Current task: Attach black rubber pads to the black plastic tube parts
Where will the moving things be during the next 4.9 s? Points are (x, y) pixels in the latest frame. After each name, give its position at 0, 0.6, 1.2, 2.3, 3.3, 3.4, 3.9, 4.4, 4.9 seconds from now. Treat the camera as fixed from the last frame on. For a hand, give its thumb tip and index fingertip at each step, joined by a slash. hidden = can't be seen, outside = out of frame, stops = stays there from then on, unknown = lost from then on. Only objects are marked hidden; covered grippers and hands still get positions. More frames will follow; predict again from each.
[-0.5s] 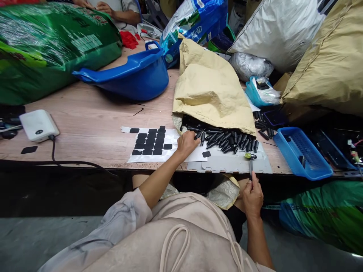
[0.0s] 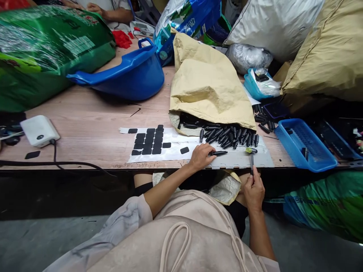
small mallet with yellow-green head: (252, 162) (231, 163) (231, 162) (256, 159) (256, 159) (256, 160) (258, 161) (227, 163) (228, 164)
black plastic tube: (219, 153) (218, 152) (220, 153) (215, 183) hidden hidden hidden hidden hidden
black plastic tube: (202, 135) (202, 135) (202, 135) (202, 135) (199, 133) (200, 134) (219, 152) stops
left hand: (215, 156)/(216, 153) (216, 155)/(216, 152) (216, 155)/(216, 152) (210, 185)/(211, 183) (201, 137)/(200, 136) (202, 137)/(201, 136) (219, 155)/(219, 152) stops
right hand: (250, 176)/(254, 166) (232, 181)/(235, 167) (231, 179)/(232, 165) (254, 173)/(257, 164) (254, 173)/(257, 163) (253, 173)/(257, 164) (251, 174)/(259, 164) (228, 180)/(228, 166) (230, 180)/(231, 167)

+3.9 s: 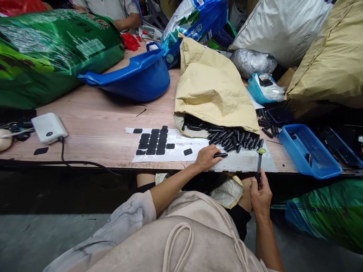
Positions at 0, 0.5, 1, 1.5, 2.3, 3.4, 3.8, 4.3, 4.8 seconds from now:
small mallet with yellow-green head: (259, 165) (228, 165) (230, 167) (259, 163) (259, 162) (258, 163) (259, 165) (228, 168) (228, 168)
black plastic tube: (221, 155) (218, 155) (219, 155) (221, 156) (208, 187) hidden hidden hidden hidden
black plastic tube: hidden hidden hidden hidden hidden (215, 150) (219, 156) stops
left hand: (220, 158)/(220, 154) (220, 158)/(220, 154) (220, 158)/(220, 155) (220, 157)/(219, 154) (209, 193)/(210, 191) (214, 152)/(213, 150) (219, 158)/(218, 155) stops
right hand: (252, 177)/(260, 168) (229, 183)/(230, 169) (231, 183)/(232, 170) (259, 175)/(262, 166) (258, 176)/(260, 166) (255, 175)/(260, 167) (252, 179)/(259, 168) (230, 186)/(230, 172) (231, 185)/(232, 172)

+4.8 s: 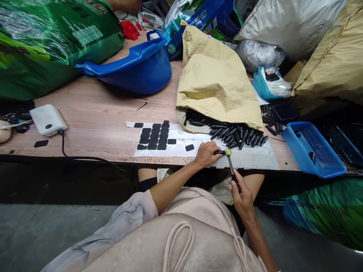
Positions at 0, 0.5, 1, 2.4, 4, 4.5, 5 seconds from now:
small mallet with yellow-green head: (231, 165) (261, 162) (260, 161) (259, 162) (227, 160) (231, 159) (246, 161)
black plastic tube: (220, 153) (221, 153) (221, 170) hidden hidden hidden hidden
left hand: (220, 155)/(221, 152) (220, 156)/(220, 152) (221, 173)/(219, 167) (222, 152)/(221, 149) (221, 153)/(219, 148) stops
right hand: (233, 182)/(234, 170) (259, 176)/(262, 167) (257, 175)/(260, 166) (256, 175)/(260, 166) (227, 176)/(229, 162) (229, 176)/(232, 161) unknown

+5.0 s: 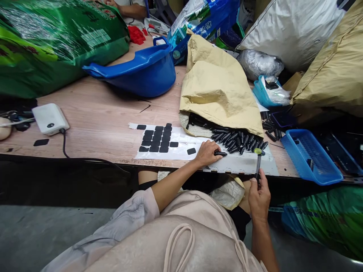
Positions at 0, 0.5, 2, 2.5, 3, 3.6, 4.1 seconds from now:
small mallet with yellow-green head: (246, 166) (259, 167) (259, 168) (250, 172) (232, 167) (232, 168) (263, 169)
black plastic tube: (221, 153) (221, 164) hidden hidden hidden hidden hidden
left hand: (221, 157)/(219, 153) (223, 169)/(221, 165) (221, 155)/(223, 152) (220, 158)/(221, 155) stops

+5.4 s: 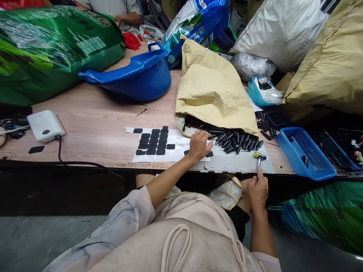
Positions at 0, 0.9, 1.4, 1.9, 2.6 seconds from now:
small mallet with yellow-green head: (259, 166) (259, 167) (229, 166) (228, 165) hidden
black plastic tube: (211, 138) (221, 156) stops
left hand: (211, 141)/(212, 138) (219, 159)/(219, 155) stops
right hand: (254, 177)/(259, 167) (253, 175)/(259, 167) (231, 179)/(233, 165) (230, 178)/(232, 165) unknown

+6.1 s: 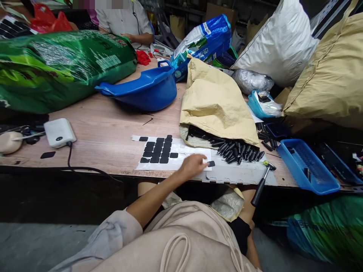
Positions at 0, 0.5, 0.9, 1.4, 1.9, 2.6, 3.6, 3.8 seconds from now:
small mallet with yellow-green head: (263, 180) (263, 180) (264, 180) (285, 185) (260, 182) (229, 179) (256, 177) (256, 177)
black plastic tube: hidden hidden (199, 148) (217, 166) (217, 167) (217, 166) (217, 166) (219, 179)
left hand: (207, 164)/(207, 162) (188, 139)/(182, 139) (196, 154)/(197, 149) (213, 169)/(213, 164) (216, 170)/(216, 166) (216, 169)/(217, 166) (216, 171)/(215, 168) (216, 183)/(217, 180)

